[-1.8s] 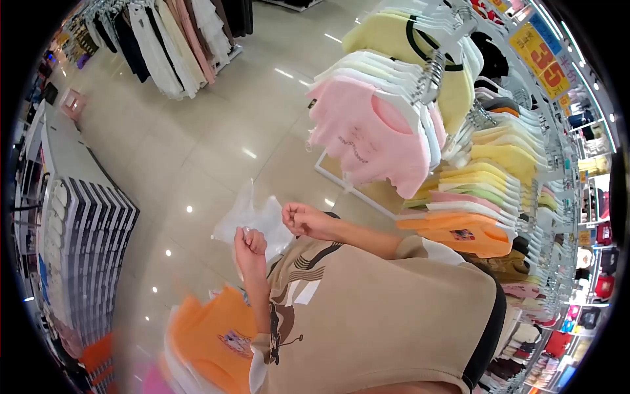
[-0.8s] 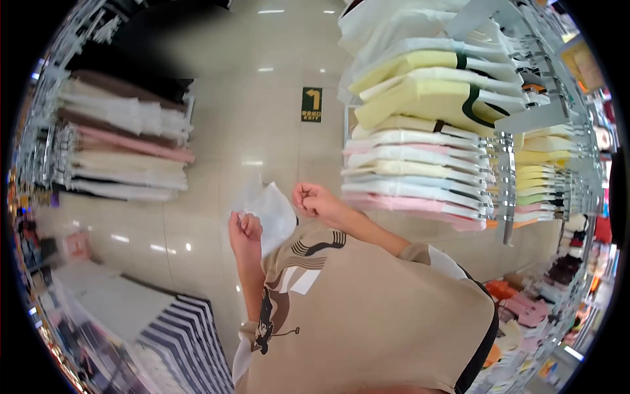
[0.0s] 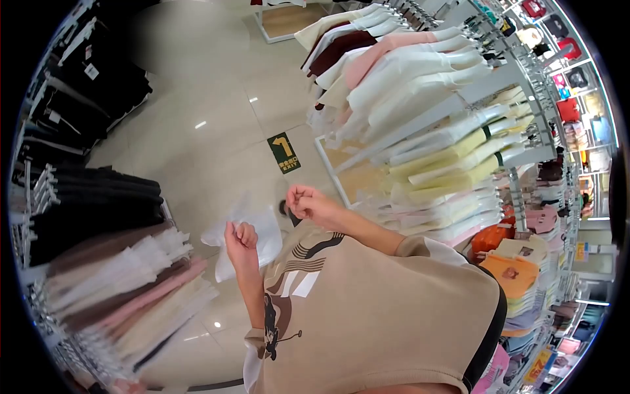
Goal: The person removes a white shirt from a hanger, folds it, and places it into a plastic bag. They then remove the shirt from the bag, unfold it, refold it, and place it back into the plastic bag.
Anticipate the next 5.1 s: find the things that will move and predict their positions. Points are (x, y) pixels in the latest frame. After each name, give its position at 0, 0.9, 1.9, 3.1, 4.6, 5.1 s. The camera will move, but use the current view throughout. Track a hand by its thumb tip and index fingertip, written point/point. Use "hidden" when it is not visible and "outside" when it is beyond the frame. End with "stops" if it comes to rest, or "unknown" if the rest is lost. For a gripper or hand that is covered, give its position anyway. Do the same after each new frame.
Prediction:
translucent plastic bag: (258, 229) (221, 57) (241, 2) outside outside (396, 4)
cream-white shirt: (330, 25) (330, 25) (343, 19) (376, 22) (376, 14) (364, 16)
white plastic hanger: hidden outside (370, 0) (391, 0) outside outside
left hand: (228, 221)/(238, 237) (204, 49)/(201, 57) outside outside (408, 4)/(405, 11) (402, 13)/(394, 19)
right hand: (299, 208)/(294, 203) (284, 27)/(283, 24) (345, 10)/(359, 16) (376, 8)/(381, 15) (359, 8)/(358, 12) (351, 3)/(355, 9)

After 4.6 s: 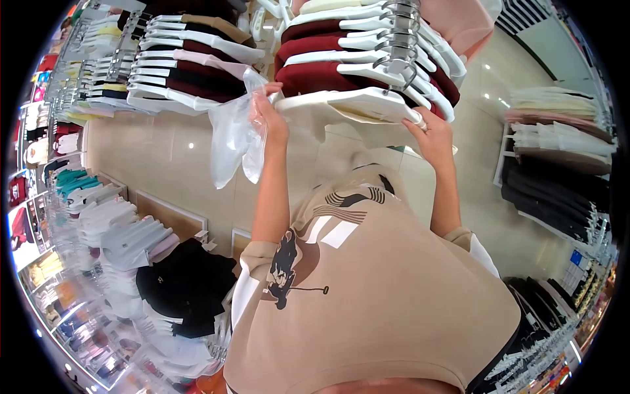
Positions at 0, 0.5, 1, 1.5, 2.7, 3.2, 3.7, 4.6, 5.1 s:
translucent plastic bag: (236, 133) (256, 133) (255, 131) (243, 145) (279, 127) (280, 134) (266, 156) (232, 206) (194, 231)
cream-white shirt: (330, 123) (357, 130) (356, 116) (331, 129) (361, 144) (353, 162) (331, 163) (253, 189) (204, 213)
white plastic hanger: (369, 96) (377, 102) (377, 100) (358, 109) (364, 92) (358, 83) stops
left hand: (259, 96)/(278, 90) (279, 96)/(294, 103) (284, 94)/(301, 102) (253, 106)/(266, 111) (305, 130)/(309, 152) (310, 143)/(314, 163) (270, 161)/(282, 174) (244, 191)/(258, 190) (195, 209)/(202, 196)
right hand: (405, 121)/(412, 114) (423, 131)/(426, 117) (400, 115)/(407, 100) (387, 114)/(397, 99) (408, 141)/(414, 136) (391, 167)/(387, 165) (374, 146)/(370, 149) (252, 185)/(252, 191) (199, 215)/(211, 215)

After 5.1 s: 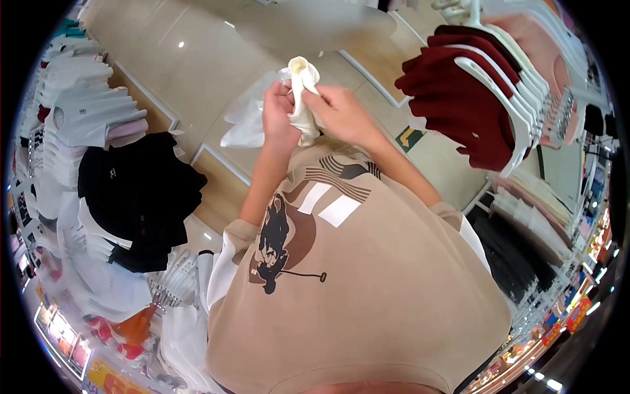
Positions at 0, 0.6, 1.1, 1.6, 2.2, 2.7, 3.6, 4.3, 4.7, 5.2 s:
translucent plastic bag: (248, 113) (223, 28) (159, 8) (123, 3) (104, 12) (113, 11) hidden hidden hidden hidden
cream-white shirt: (303, 97) outside outside outside outside outside hidden hidden hidden hidden
left hand: (277, 85)/(298, 75) (187, 26)/(209, 16) outside outside outside (92, 25)/(101, 15) unknown
right hand: (306, 95)/(309, 105) (248, 1)/(258, 3) outside outside outside unknown

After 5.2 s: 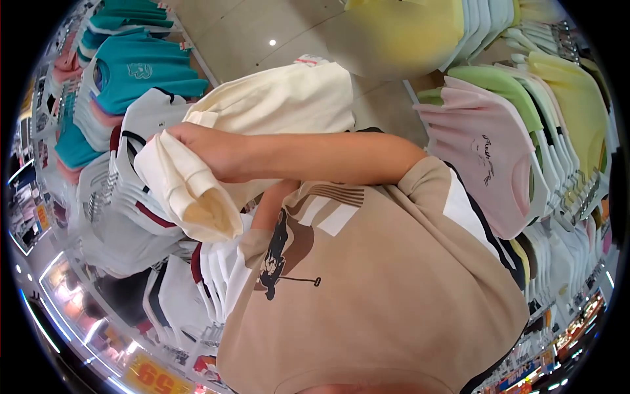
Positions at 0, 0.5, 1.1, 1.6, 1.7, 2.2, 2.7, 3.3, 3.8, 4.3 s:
translucent plastic bag: hidden hidden hidden outside outside (359, 56) (400, 174) (441, 273) (451, 316) (433, 329)
cream-white shirt: (251, 123) (283, 29) outside (341, 17) (363, 35) (337, 111) (379, 205) (403, 294) (412, 322) (407, 325)
right hand: (153, 159)/(147, 170) outside outside (367, 41)/(379, 29) (373, 58)/(390, 42) (328, 134)/(355, 91) (375, 225)/(390, 209) (397, 304)/(407, 294) (410, 322)/(421, 316) (405, 330)/(416, 324)

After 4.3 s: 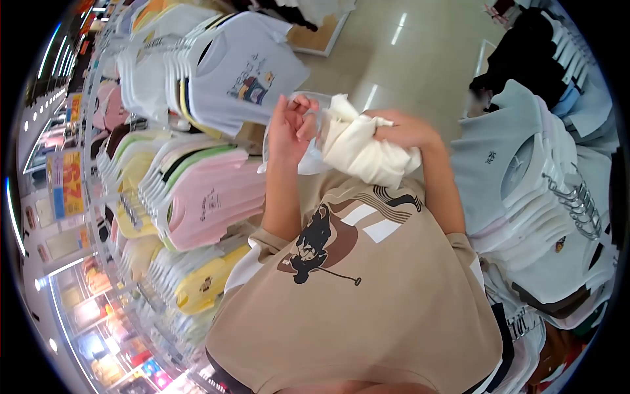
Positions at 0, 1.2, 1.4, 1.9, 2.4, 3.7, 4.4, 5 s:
translucent plastic bag: (310, 143) outside outside outside outside hidden hidden hidden
cream-white shirt: (366, 146) (361, 5) outside outside outside hidden hidden hidden
left hand: (284, 98)/(304, 105) outside outside outside outside unknown
right hand: (378, 137)/(359, 126) (377, 3)/(373, 7) outside outside outside outside unknown

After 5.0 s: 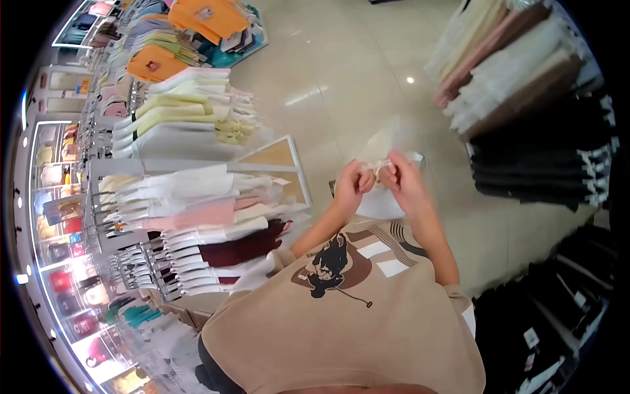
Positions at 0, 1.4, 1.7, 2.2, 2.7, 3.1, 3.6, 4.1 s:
translucent plastic bag: (384, 177) (280, 6) (255, 6) outside (206, 7) (166, 26) (149, 44) (131, 64)
cream-white shirt: (382, 158) (275, 5) (251, 6) outside (202, 9) (165, 27) (147, 46) (130, 65)
left hand: (355, 158)/(357, 183) (272, 20)/(283, 24) (248, 15)/(260, 16) (221, 6)/(231, 2) (197, 18)/(203, 14) (163, 33)/(166, 32) (144, 55)/(148, 51) (129, 74)/(131, 68)
right hand: (393, 152)/(395, 171) (276, 4)/(286, 6) (254, 2)/(262, 2) outside (199, 6)/(203, 5) (165, 24)/(168, 23) (146, 44)/(150, 41) (130, 64)/(132, 61)

